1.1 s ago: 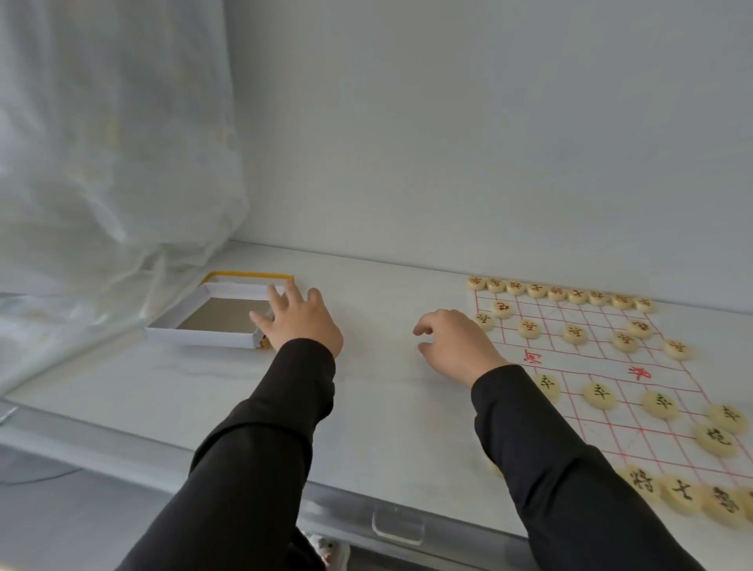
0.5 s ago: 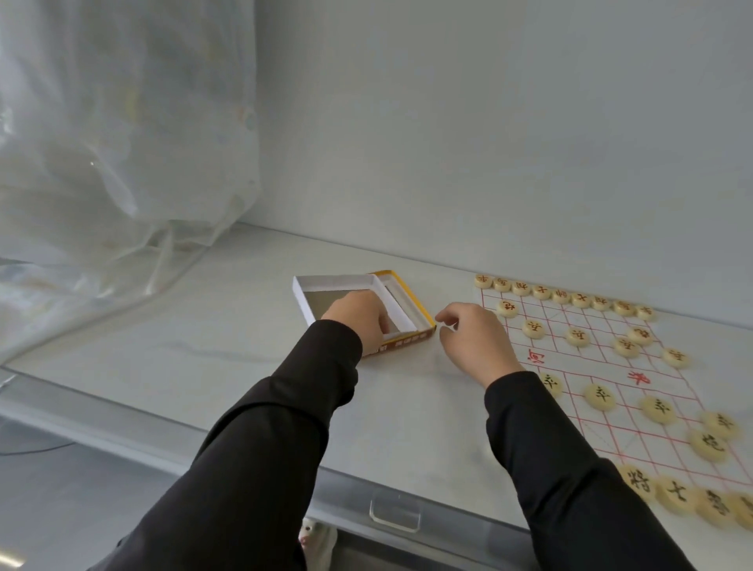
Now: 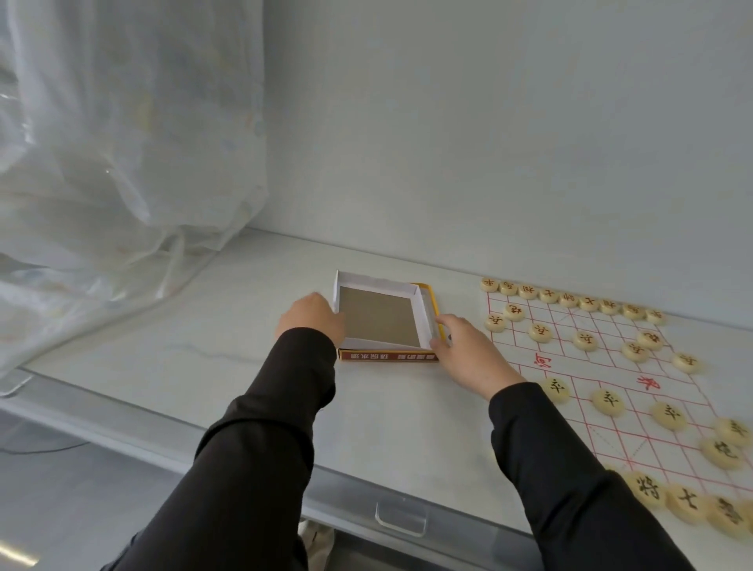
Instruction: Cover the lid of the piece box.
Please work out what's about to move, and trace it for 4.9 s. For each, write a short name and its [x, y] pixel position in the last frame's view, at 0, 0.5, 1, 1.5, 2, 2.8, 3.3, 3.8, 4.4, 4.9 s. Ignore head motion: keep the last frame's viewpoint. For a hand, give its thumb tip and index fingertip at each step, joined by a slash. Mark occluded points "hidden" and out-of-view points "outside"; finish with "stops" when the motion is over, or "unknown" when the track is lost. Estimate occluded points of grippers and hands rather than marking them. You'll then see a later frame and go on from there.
white cardboard box tray: [379, 314] [418, 282] [442, 263] [426, 293] [395, 316] [401, 317] [406, 313] [414, 299] [427, 298] [427, 298]
red and yellow box lid: [391, 351] [404, 324] [404, 324] [404, 324] [404, 324] [420, 337] [419, 333] [426, 272] [456, 220] [457, 215]
left hand: [331, 312]/[323, 314] [346, 271]/[357, 276] [372, 252]/[380, 256] [383, 277]/[365, 256] [356, 312]/[331, 290] [372, 314]/[349, 288] [384, 316]/[356, 303] [389, 304]/[365, 281] [395, 297]/[380, 268] [391, 252]/[390, 264]
right hand: [431, 334]/[434, 310] [468, 300]/[455, 302] [499, 280]/[497, 278] [478, 293]/[465, 265] [437, 315]/[432, 289] [455, 340]/[442, 308] [448, 343]/[446, 301] [459, 301]/[458, 297] [488, 258]/[473, 283] [488, 261]/[474, 279]

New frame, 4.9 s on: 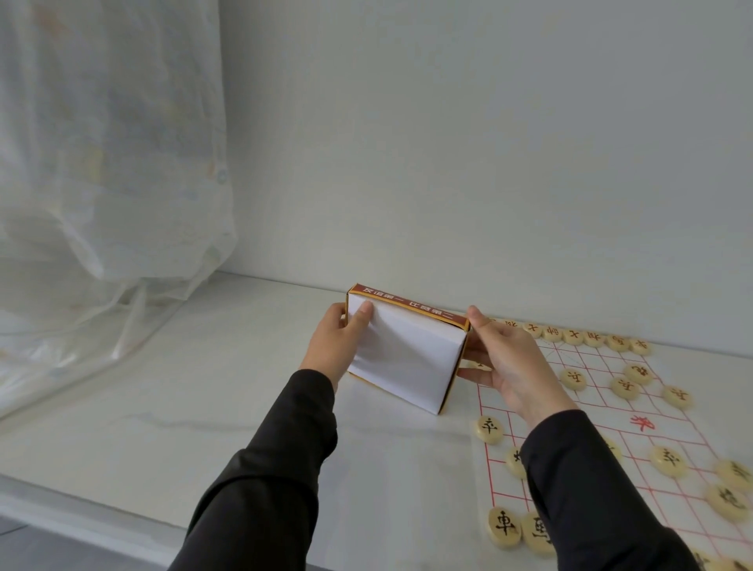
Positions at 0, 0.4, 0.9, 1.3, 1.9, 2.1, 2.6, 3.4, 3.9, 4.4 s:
red and yellow box lid: [409, 310] [399, 301] [417, 291] [413, 299] [414, 304] [413, 307] [407, 307] [408, 308] [422, 305] [419, 315]
left hand: [364, 300]/[365, 311] [361, 308]/[352, 312] [370, 302]/[361, 303] [418, 316]/[349, 281] [405, 299]/[345, 291] [405, 301]/[343, 292] [404, 301]/[341, 293] [407, 301]/[340, 293] [390, 332]/[368, 315] [349, 324]/[361, 283]
right hand: [465, 306]/[452, 325] [459, 318]/[452, 330] [460, 320]/[461, 325] [452, 321]/[455, 325] [443, 333]/[452, 329] [442, 331]/[449, 324] [444, 330]/[439, 319] [443, 333]/[443, 313] [457, 333]/[459, 306] [450, 331]/[458, 314]

